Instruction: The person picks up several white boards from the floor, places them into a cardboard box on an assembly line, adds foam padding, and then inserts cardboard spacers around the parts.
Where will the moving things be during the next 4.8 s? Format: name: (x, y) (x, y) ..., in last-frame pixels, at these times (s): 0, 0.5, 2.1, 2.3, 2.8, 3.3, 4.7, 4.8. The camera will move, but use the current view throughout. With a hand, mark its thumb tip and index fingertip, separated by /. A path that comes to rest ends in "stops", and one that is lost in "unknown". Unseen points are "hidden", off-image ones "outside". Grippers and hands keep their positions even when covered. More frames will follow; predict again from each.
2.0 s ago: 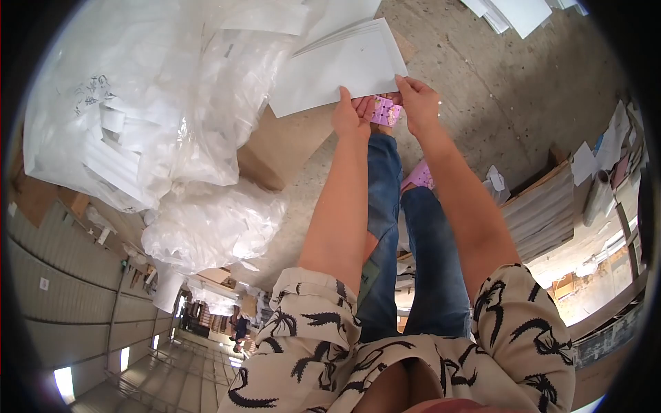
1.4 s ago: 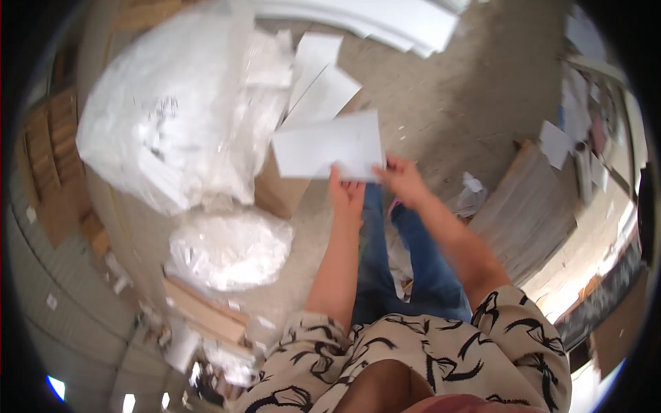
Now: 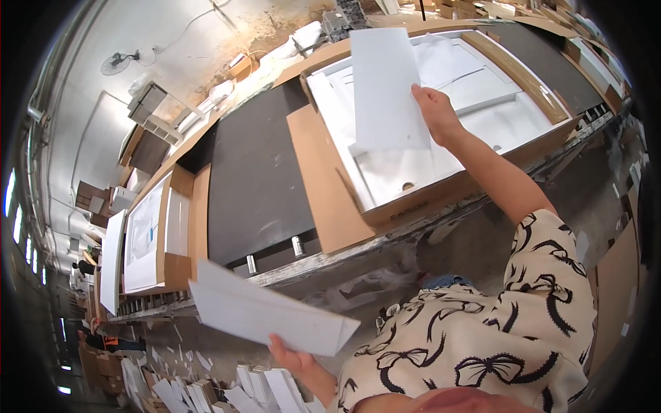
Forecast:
thin white rectangular sheet: (387, 91) (451, 61) hidden hidden hidden hidden hidden hidden
thin white rectangular sheet: (268, 313) (429, 195) hidden hidden (589, 53) (598, 61) hidden hidden
thin white rectangular sheet: (284, 297) (454, 173) hidden hidden hidden hidden hidden hidden
left hand: (271, 335)/(268, 320) (427, 235)/(420, 217) unknown
right hand: (410, 87)/(403, 100) (504, 213)/(487, 220) unknown

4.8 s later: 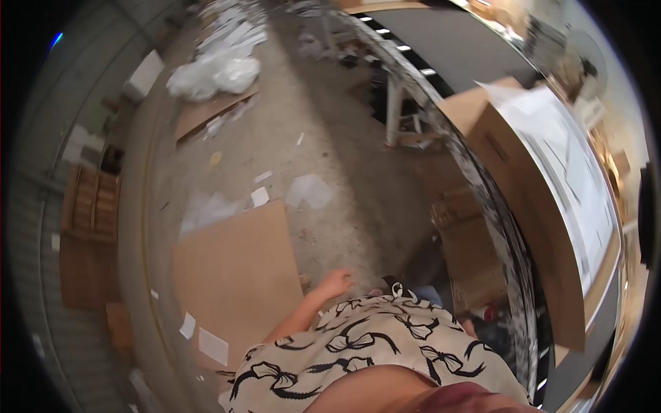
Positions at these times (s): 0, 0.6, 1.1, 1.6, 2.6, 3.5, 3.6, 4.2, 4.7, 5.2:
long white drilled board: hidden hidden hidden hidden hidden (210, 46) (210, 46) (210, 46) (210, 46) (225, 35)
left hand: (355, 282)/(353, 275) (289, 262)/(289, 265) (268, 187)/(267, 191) (240, 82)/(241, 84) (247, 23)/(246, 25) (241, 26)/(240, 29) (237, 19)/(236, 21) (238, 19)/(238, 22) (226, 29)/(226, 33) (225, 30)/(226, 32)
right hand: (461, 314)/(463, 310) (394, 180)/(398, 180) (323, 101)/(328, 102) (335, 69)/(338, 71) (302, 24)/(304, 26) (268, 4)/(270, 5) (284, 3)/(286, 4) outside (242, 10)/(242, 11) (226, 25)/(226, 28)

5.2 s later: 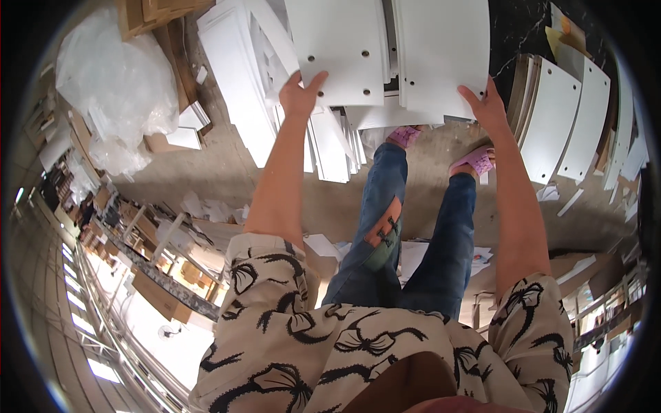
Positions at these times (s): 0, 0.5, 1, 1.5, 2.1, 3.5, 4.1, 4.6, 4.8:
long white drilled board: (336, 46) (360, 60) (327, 12) outside outside hidden hidden hidden hidden
long white drilled board: (444, 52) (472, 78) (393, 71) (331, 59) stops
medium white board with corner holes: (547, 119) (547, 119) (547, 119) (547, 119) (522, 128) (416, 166) (425, 84) (443, 86) (444, 86)
medium white board with corner holes: (586, 119) (586, 119) (586, 119) (586, 119) (559, 130) (394, 80) (457, 64) stops
pair of narrow white boards: (330, 145) (330, 145) (330, 145) (330, 145) (330, 145) (330, 145) (330, 145) (315, 156) (299, 133)
left hand: (328, 75)/(315, 75) (382, 127)/(370, 128) (341, 110)/(351, 116) (418, 142)/(409, 127) (508, 154)/(492, 148) (402, 160)/(373, 141) (358, 163)/(323, 150) (333, 180)/(302, 169) (316, 153)/(283, 141)
right hand: (458, 88)/(478, 72) (499, 141)/(495, 145) (438, 126)/(445, 133) (532, 167)/(548, 173) (571, 151)/(586, 155) (448, 145)/(455, 128) (472, 153)/(475, 144) stops

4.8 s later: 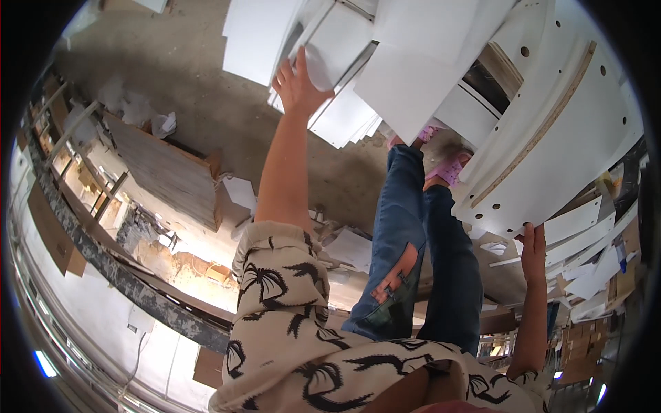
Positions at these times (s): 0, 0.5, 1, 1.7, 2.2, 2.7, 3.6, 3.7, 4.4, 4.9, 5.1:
long white drilled board: (522, 41) (522, 41) (522, 41) (522, 41) (529, 41) (547, 36) (428, 272) (290, 356) (157, 308) (123, 278) (109, 290)
medium white board with corner holes: (511, 129) (494, 128) (497, 111) (501, 74) (482, 144) (500, 145) hidden hidden hidden hidden hidden
medium white board with corner holes: (563, 145) (561, 153) (611, 143) (592, 182) (580, 209) (601, 216) outside outside (155, 389) (78, 305) (63, 304)
pair of narrow white boards: (330, 52) (310, 84) (587, 225) (545, 140) (533, 206) (551, 208) (510, 394) outside outside (82, 331) (57, 320)
left hand: (331, 90)/(300, 47) (312, 113)/(276, 72) (523, 227)/(533, 148) (517, 138)/(478, 107) (511, 167)/(491, 143) (536, 105)/(519, 85) (376, 383)/(451, 299) outside/(348, 384) (160, 355)/(157, 333) (124, 331)/(122, 305) (112, 342)/(111, 313)
right hand: (530, 224)/(529, 210) (521, 222)/(521, 213) (508, 205)/(515, 186) (485, 208)/(473, 188) (515, 243)/(506, 225) (522, 238)/(514, 221) (554, 338)/(555, 313) (554, 378)/(559, 348) outside unknown

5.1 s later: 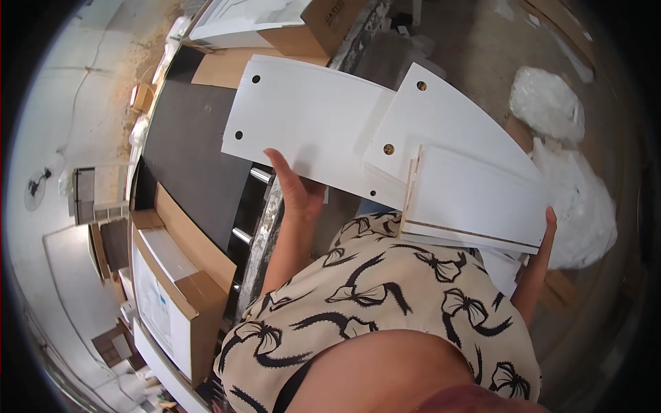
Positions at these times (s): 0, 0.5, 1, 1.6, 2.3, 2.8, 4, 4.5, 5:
long white drilled board: (325, 129) (324, 23) outside outside (268, 4) stops
medium white board with corner holes: hidden (391, 20) outside outside (337, 6) outside hidden hidden hidden
medium white board with corner holes: (439, 134) outside outside outside (300, 3) outside outside outside outside
pair of narrow white boards: (475, 201) (476, 9) outside outside outside outside outside outside outside
left hand: (265, 149)/(296, 131) (275, 50)/(287, 50) outside (306, 33)/(303, 39) (272, 8)/(276, 18) (303, 6)/(301, 17) (304, 8)/(306, 15) (315, 14)/(313, 27) (280, 30)/(266, 39)
right hand: (548, 209)/(534, 200) (548, 18)/(533, 21) outside outside outside outside outside outside outside

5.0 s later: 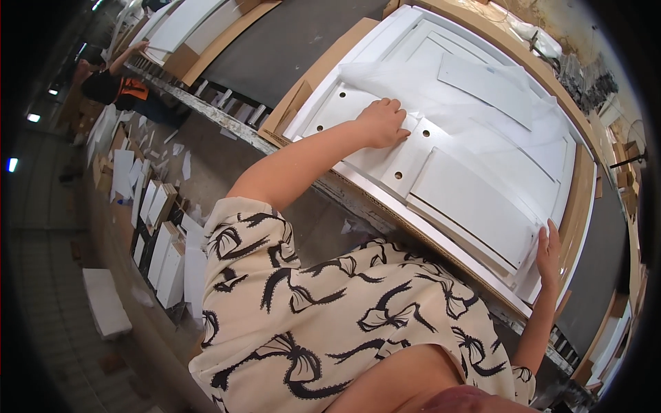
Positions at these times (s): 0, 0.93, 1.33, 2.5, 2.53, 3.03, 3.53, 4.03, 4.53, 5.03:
medium white board with corner holes: (434, 160) (416, 160) (397, 144) (352, 99) (348, 95) (343, 104) stops
pair of narrow white boards: (475, 206) (460, 212) (439, 199) (375, 138) (372, 136) (369, 136) (479, 219) (467, 215) (504, 210) (502, 204)
left hand: (405, 131)/(402, 113) (388, 126)/(379, 104) (363, 118)/(358, 100) (318, 108)/(297, 108) (315, 107)/(296, 107) (316, 106)/(299, 109) (417, 198)/(409, 186) (432, 177)/(444, 152) (462, 229)/(522, 191) (461, 221)/(517, 173)
right hand: (539, 230)/(546, 223) (530, 224)/(532, 217) (515, 218)/(519, 215) (440, 184)/(460, 178) (434, 179)/(454, 173) (428, 169)/(440, 166) (531, 244)/(527, 238) (524, 235)/(518, 246) (533, 236)/(535, 214) (498, 246)/(510, 214)

